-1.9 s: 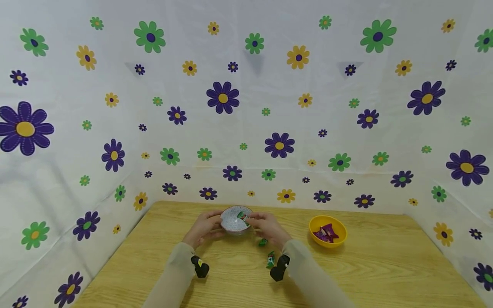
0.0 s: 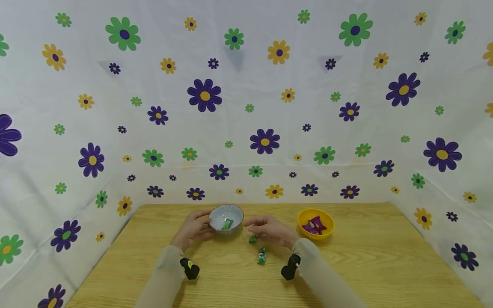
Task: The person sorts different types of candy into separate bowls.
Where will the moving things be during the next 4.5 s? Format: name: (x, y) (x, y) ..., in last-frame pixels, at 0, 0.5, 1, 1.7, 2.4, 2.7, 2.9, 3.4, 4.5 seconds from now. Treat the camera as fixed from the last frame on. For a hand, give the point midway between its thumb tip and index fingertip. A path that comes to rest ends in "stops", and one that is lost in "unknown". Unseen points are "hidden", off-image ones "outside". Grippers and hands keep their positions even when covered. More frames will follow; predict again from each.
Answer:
green wrapped candy: (262, 256) (262, 256) (262, 256) (262, 256) (261, 258) (262, 255) (261, 254) (259, 249) (242, 228)
right hand: (240, 222) (250, 235) (254, 241) (254, 248) (254, 249) (254, 247) (254, 245) (251, 241) (236, 223)

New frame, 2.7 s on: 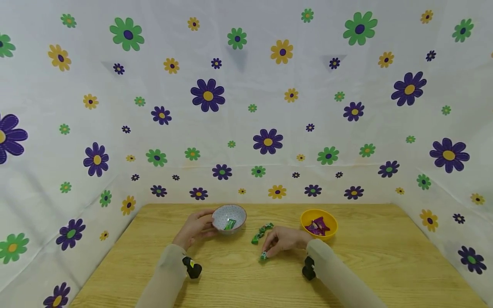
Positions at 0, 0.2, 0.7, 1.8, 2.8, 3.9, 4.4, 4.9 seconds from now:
green wrapped candy: (264, 256) (264, 254) (262, 249) (245, 228) (232, 222) stops
right hand: (256, 247) (256, 246) (253, 241) (239, 223) (229, 215) (241, 217) (246, 220) (249, 225)

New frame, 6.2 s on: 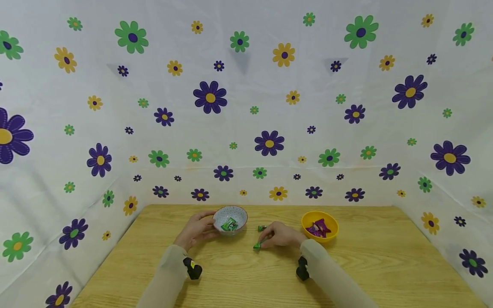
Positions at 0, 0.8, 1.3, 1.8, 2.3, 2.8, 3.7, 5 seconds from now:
green wrapped candy: (258, 246) (254, 227) (250, 221) (244, 214) (239, 212) (236, 225) stops
right hand: (252, 238) (248, 223) (244, 218) (239, 211) (233, 207) (233, 206) (248, 203) (257, 220)

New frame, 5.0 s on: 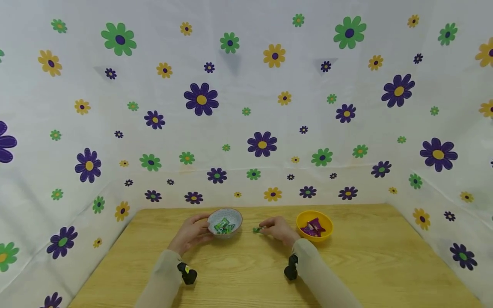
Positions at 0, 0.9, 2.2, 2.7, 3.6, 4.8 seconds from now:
green wrapped candy: (258, 229) (258, 231) (258, 225) (254, 220) (244, 214) (232, 209)
right hand: (252, 222) (253, 225) (252, 222) (248, 218) (238, 212) (228, 208)

